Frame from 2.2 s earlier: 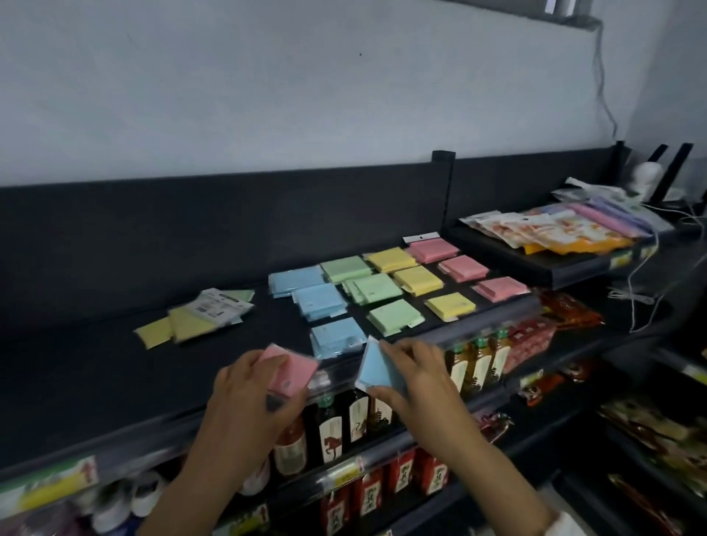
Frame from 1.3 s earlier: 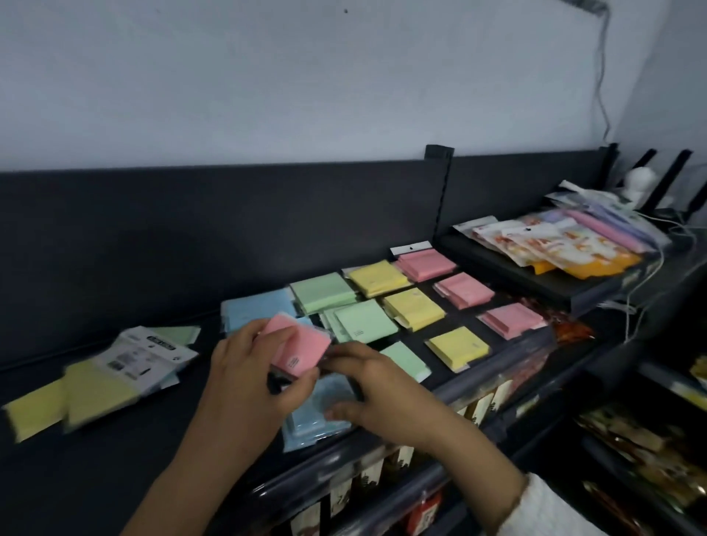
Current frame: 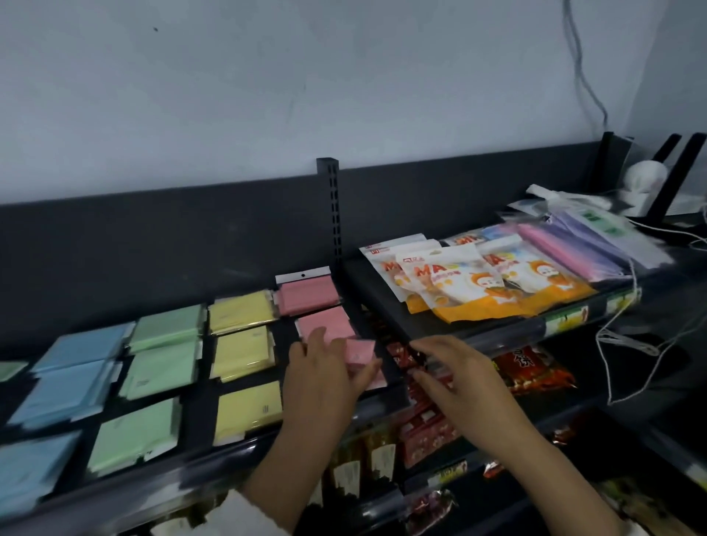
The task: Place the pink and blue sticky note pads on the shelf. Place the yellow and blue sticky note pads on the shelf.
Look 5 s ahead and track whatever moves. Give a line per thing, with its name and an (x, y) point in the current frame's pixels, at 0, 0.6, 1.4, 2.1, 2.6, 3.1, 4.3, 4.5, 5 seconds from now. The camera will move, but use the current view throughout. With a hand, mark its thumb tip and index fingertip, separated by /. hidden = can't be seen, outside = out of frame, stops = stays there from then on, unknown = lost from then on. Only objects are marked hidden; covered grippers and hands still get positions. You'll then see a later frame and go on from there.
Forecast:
large blue sticky note pad: outside outside outside outside outside outside outside (47, 336) (80, 342)
left hand: (378, 354)/(349, 337) (357, 390)/(327, 362) outside outside outside outside outside outside outside
right hand: (413, 370)/(404, 336) (394, 368)/(381, 338) (21, 459)/(22, 416) outside outside outside outside/(30, 314) (37, 333)/(75, 311) (64, 324)/(105, 303)

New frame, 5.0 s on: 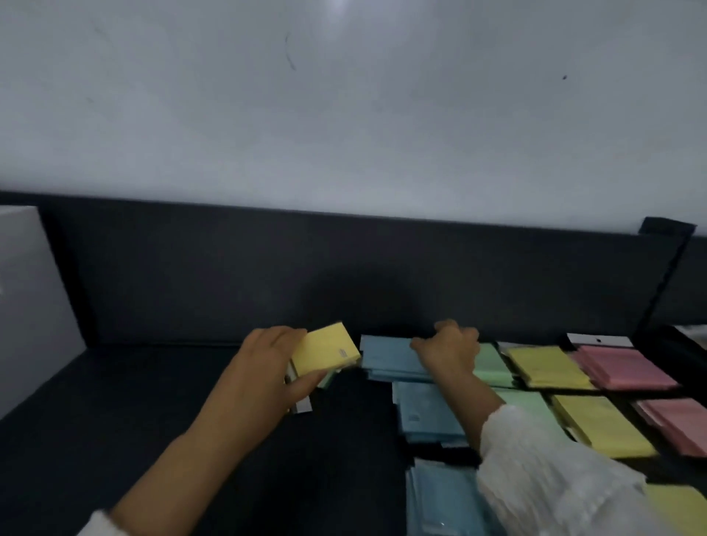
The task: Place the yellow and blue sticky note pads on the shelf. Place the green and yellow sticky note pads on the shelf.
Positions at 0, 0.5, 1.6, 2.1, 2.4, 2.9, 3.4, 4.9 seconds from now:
small yellow sticky note pad: (325, 349) (378, 363) outside outside stops
green sticky note pad: (328, 378) (328, 378) (328, 378) (328, 378) (328, 378) (328, 378) (328, 378) (302, 327)
large yellow sticky note pad: (265, 391) (265, 391) (265, 391) (265, 391) (265, 391) (265, 391) (253, 385) (348, 327)
left hand: (327, 371)/(310, 324) (375, 388)/(365, 340) outside/(704, 479) (651, 486)/(594, 428) (500, 476)/(460, 427) (244, 419)/(256, 392) (165, 381)/(178, 354) (271, 342)/(288, 321)
right hand: (415, 337)/(439, 325) (483, 345)/(505, 329) outside (696, 409)/(681, 382) (579, 401)/(562, 372) (342, 373)/(350, 342) (212, 415)/(254, 388) (368, 350)/(344, 333)

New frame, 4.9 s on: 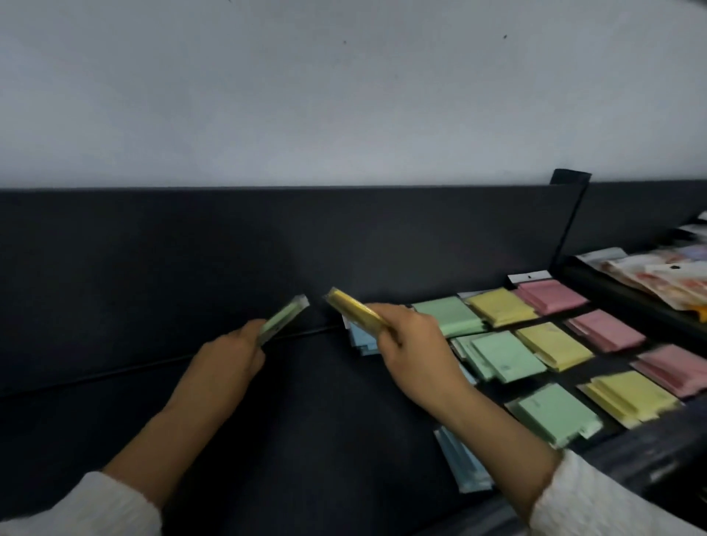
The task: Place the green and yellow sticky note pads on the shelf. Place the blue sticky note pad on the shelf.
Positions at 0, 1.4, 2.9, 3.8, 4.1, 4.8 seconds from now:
green sticky note pad: (283, 318) (449, 295) (469, 314) (455, 316) stops
large yellow sticky note pad: (356, 311) (476, 298) (482, 308) (488, 302) stops
stack of small blue sticky note pads: (463, 460) (463, 460) (463, 460) (463, 460) (463, 460) (428, 450)
left hand: (260, 343)/(271, 316) (449, 334)/(459, 300) (520, 302)/(471, 312) (457, 436)/(446, 502) (473, 437)/(467, 494) (414, 470)/(413, 423)
right hand: (385, 330)/(354, 317) (547, 276)/(515, 267) (561, 303)/(534, 287) (495, 425)/(469, 383) (503, 438)/(482, 405) (460, 455)/(437, 398)

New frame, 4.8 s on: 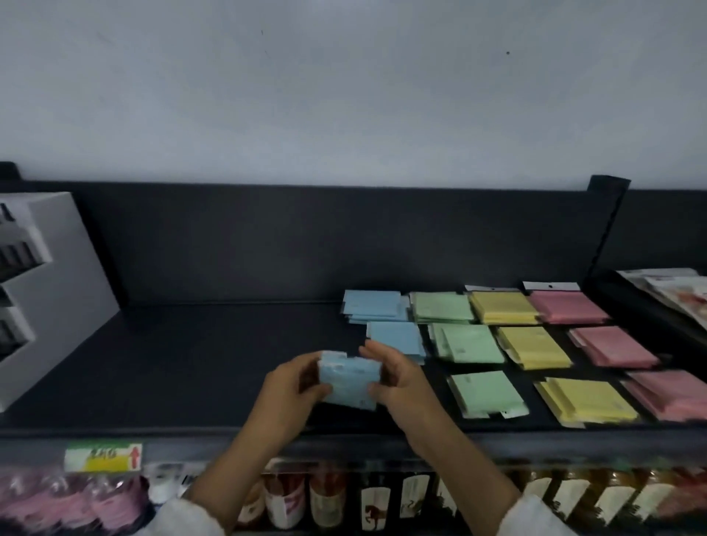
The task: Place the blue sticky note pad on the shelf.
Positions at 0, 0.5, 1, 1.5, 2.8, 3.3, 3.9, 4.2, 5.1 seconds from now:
stack of small blue sticky note pads: (349, 381) (343, 386) (217, 374) (114, 389) stops
stack of square blue sticky note pads: (395, 340) (395, 340) (395, 340) (395, 340) (395, 340) (389, 341) (344, 343) (332, 334) (158, 345)
left hand: (330, 387)/(336, 355) (327, 388)/(332, 357) (191, 379)/(179, 340) (87, 387)/(90, 389) (362, 327)/(357, 335) (377, 343)/(372, 327) (334, 354)/(328, 325) (316, 338)/(314, 317) (135, 341)/(140, 349)
right hand: (368, 388)/(361, 343) (360, 396)/(349, 370) (233, 377)/(247, 335) (118, 387)/(120, 385) (401, 319)/(414, 307) (400, 338)/(403, 324) (359, 347)/(357, 322) (341, 336)/(341, 318) (160, 340)/(165, 347)

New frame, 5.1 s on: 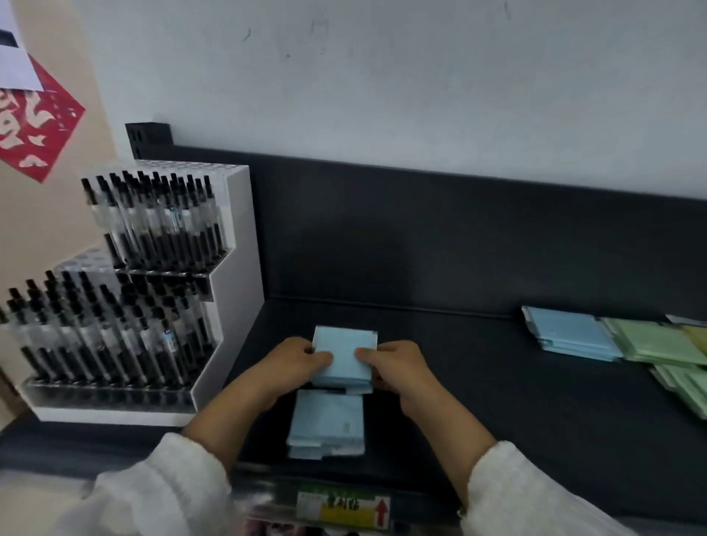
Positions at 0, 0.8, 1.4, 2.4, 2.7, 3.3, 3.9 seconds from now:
stack of large blue sticky note pads: (571, 333) (571, 333) (571, 333) (570, 335) (562, 342) (560, 332) (526, 297)
left hand: (333, 353)/(331, 361) (329, 343)/(308, 347) (541, 342)/(514, 352) (551, 337)/(516, 312) (543, 351)/(536, 322) (552, 330)/(532, 296) (498, 292)/(482, 278)
right hand: (355, 354)/(356, 361) (355, 346)/(363, 365) (604, 366)/(606, 367) (610, 334)/(606, 344) (581, 349)/(584, 349) (584, 349)/(591, 319) (557, 306)/(552, 282)

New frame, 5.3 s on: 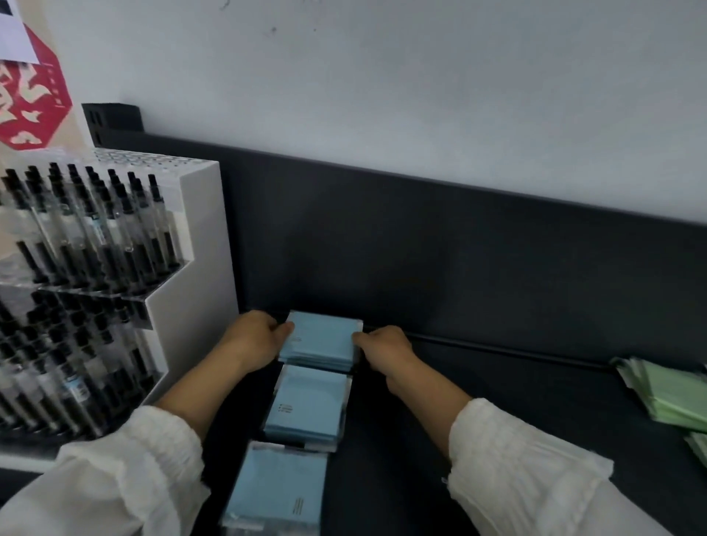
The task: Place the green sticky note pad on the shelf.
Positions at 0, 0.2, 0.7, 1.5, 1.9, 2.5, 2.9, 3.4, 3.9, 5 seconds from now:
left hand: (290, 321)/(280, 340) (296, 311)/(282, 293) (529, 384)/(508, 349) outside outside outside outside outside/(519, 496) (461, 509)/(435, 494) outside/(684, 469)
right hand: (354, 337)/(359, 350) (384, 345)/(387, 346) (627, 416)/(613, 397) outside outside outside outside outside (491, 512)/(488, 518) outside

